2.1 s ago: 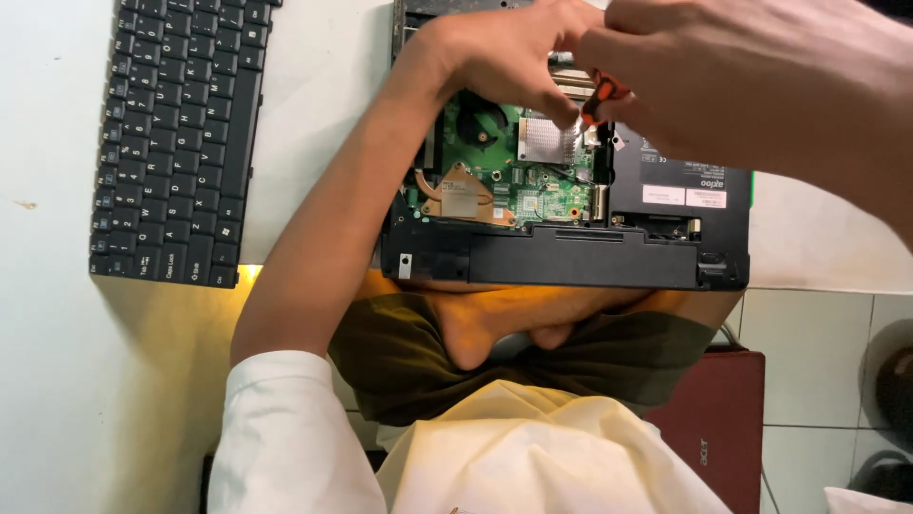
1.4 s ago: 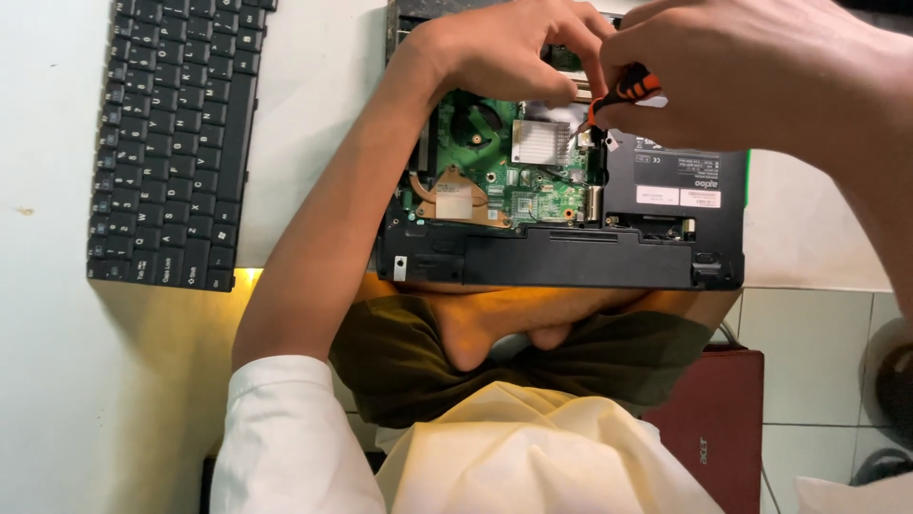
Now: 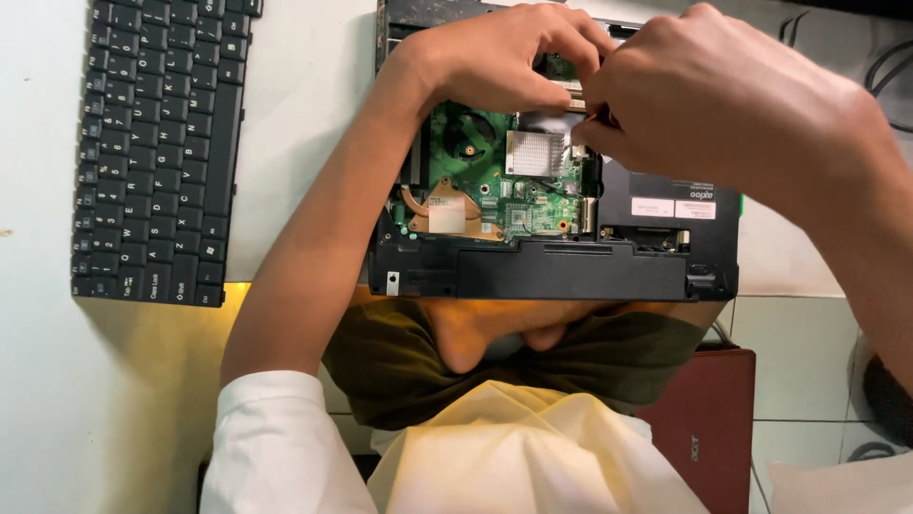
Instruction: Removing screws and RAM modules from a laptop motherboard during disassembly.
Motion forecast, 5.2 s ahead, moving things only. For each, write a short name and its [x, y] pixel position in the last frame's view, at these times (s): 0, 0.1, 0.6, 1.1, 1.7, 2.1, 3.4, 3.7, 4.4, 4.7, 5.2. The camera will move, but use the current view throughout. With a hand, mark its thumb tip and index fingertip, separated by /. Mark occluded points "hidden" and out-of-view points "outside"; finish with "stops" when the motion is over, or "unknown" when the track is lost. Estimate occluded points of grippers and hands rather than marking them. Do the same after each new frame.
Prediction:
orange and black screwdriver: [599, 113] [614, 104] outside outside outside outside hidden hidden [755, 14] [666, 8] [670, 12]
left hand: [567, 96]/[593, 108] [568, 91]/[597, 107] outside/[592, 16] outside outside outside outside outside [548, 8]/[549, 4] outside outside
right hand: [587, 129]/[656, 134] [586, 125]/[652, 125] outside outside outside outside outside unknown

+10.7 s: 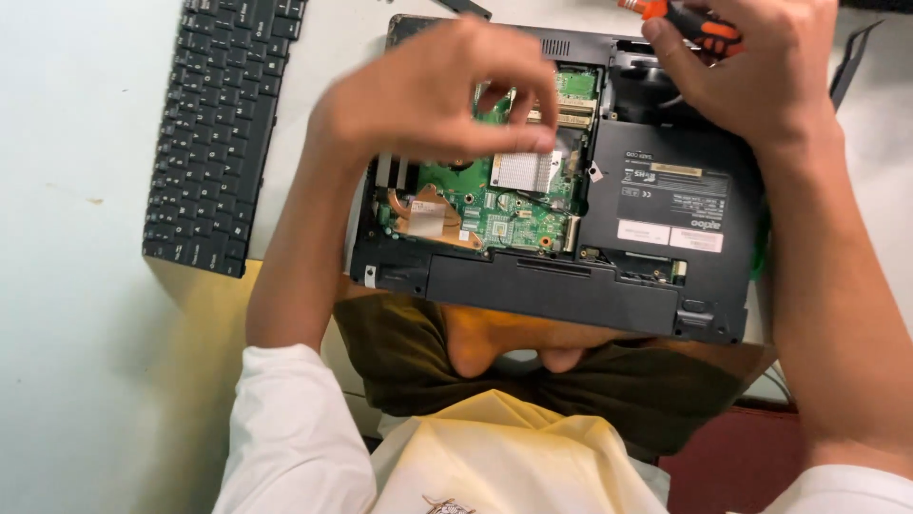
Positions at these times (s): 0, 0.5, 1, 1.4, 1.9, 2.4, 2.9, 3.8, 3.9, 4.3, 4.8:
orange and black screwdriver: [679, 20] [675, 26] [670, 33] [665, 31] [702, 20] [513, 128] [825, 178] [871, 198] [820, 180] [670, 93] [662, 138]
black laptop with exposed motherboard: [565, 178] [565, 178] [565, 178] [565, 178] [567, 175] [555, 178] [564, 220] [565, 250] [557, 256] [538, 291] [540, 269]
left hand: [552, 156]/[537, 145] [516, 271]/[512, 239] [459, 211]/[458, 191] [428, 254]/[434, 220] [426, 243]/[412, 166] [415, 240]/[427, 196] [444, 341]/[451, 267] [458, 232]/[451, 159] [456, 256]/[437, 183] [438, 326]/[408, 297] [557, 262]/[590, 126]

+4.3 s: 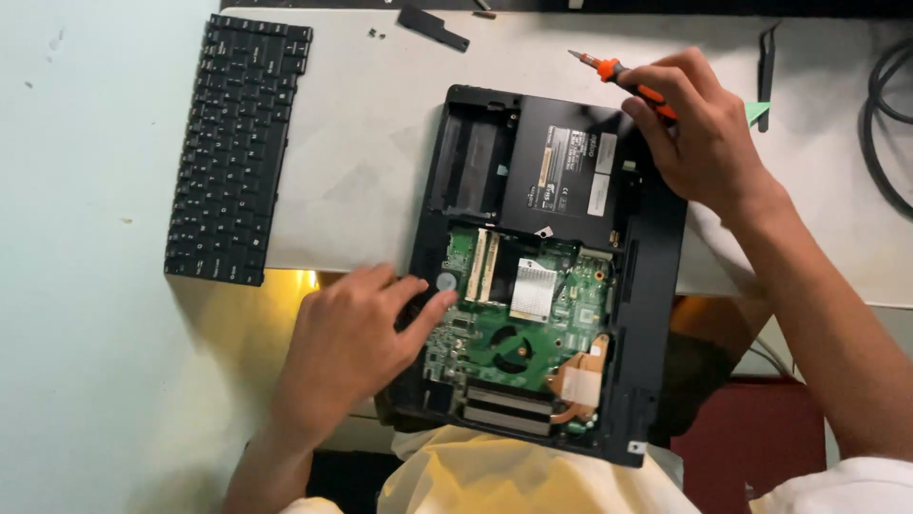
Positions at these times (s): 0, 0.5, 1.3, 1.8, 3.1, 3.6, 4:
orange and black screwdriver: [632, 83] [631, 112] [708, 26] [479, 14] [424, 30] outside [434, 19]
black laptop with exposed motherboard: [539, 271] [538, 255] [566, 195] stops
left hand: [455, 300]/[423, 281] [554, 240]/[569, 118] [477, 165]/[456, 111] [414, 57]/[433, 66] [412, 70]/[427, 71] [410, 57]/[429, 57] [408, 64]/[426, 54]
right hand: [631, 103]/[631, 77] [626, 144]/[619, 125] [644, 124]/[702, 41] [463, 7]/[474, 8] [426, 41]/[452, 24] outside [431, 32]/[438, 26]

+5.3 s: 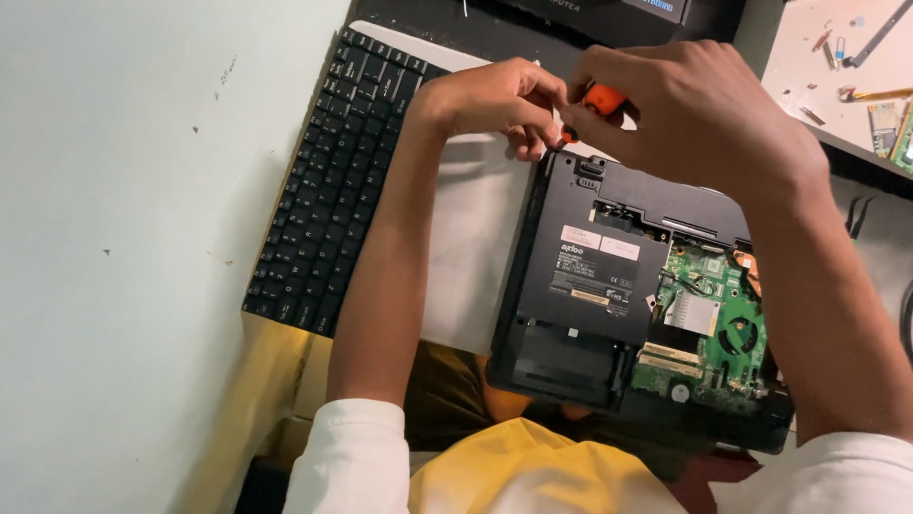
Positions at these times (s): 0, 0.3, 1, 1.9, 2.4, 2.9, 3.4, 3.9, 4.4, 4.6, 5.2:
orange and black screwdriver: [589, 111] [661, 106] [639, 149] [879, 250] [736, 167] [600, 68] [607, 80] [624, 98] [660, 111] [664, 111] [907, 169]
left hand: [555, 136]/[557, 138] [559, 127]/[577, 135] [561, 125]/[572, 136] [513, 35]/[510, 34] [507, 44]/[514, 40] [509, 55]/[520, 62] [497, 45]/[509, 45] [529, 87]/[526, 97] [551, 62]/[531, 30] [565, 67]/[538, 32] [580, 52]/[572, 56]
right hand: [582, 105]/[596, 97] [669, 84]/[666, 90] [612, 145]/[663, 142] [866, 226]/[873, 229] [715, 168]/[735, 154] [593, 52]/[582, 56] [592, 80]/[592, 62] [615, 109]/[621, 90] [652, 117]/[655, 101] [652, 117]/[657, 100] [912, 154]/outside

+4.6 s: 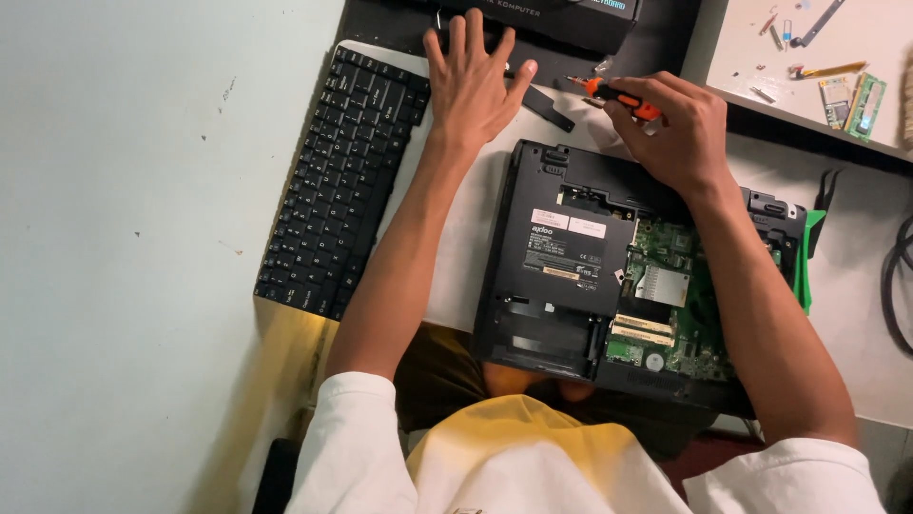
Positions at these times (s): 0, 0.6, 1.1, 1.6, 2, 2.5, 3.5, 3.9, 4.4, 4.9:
orange and black screwdriver: [618, 96] [839, 131] [902, 206] [863, 191] [838, 176] [818, 189] [838, 189] [840, 188] [843, 182] [845, 181]
left hand: [530, 63]/[506, 33] [532, 47]/[525, 52] [749, 228]/[738, 201] [773, 234]/[754, 197] [783, 238]/[752, 197] [788, 239]/[753, 200] [777, 236]/[753, 198] [772, 235]/[758, 194] [774, 238]/[770, 198] [776, 237]/[769, 196]
right hand: [608, 102]/[610, 86] [841, 117]/[860, 117] [903, 192]/outside [839, 184]/[870, 183] [829, 169]/[867, 191] [832, 194]/[824, 201] [826, 178]/[850, 166] [830, 200]/[843, 163] [829, 185]/[858, 165] [818, 181]/[856, 160]

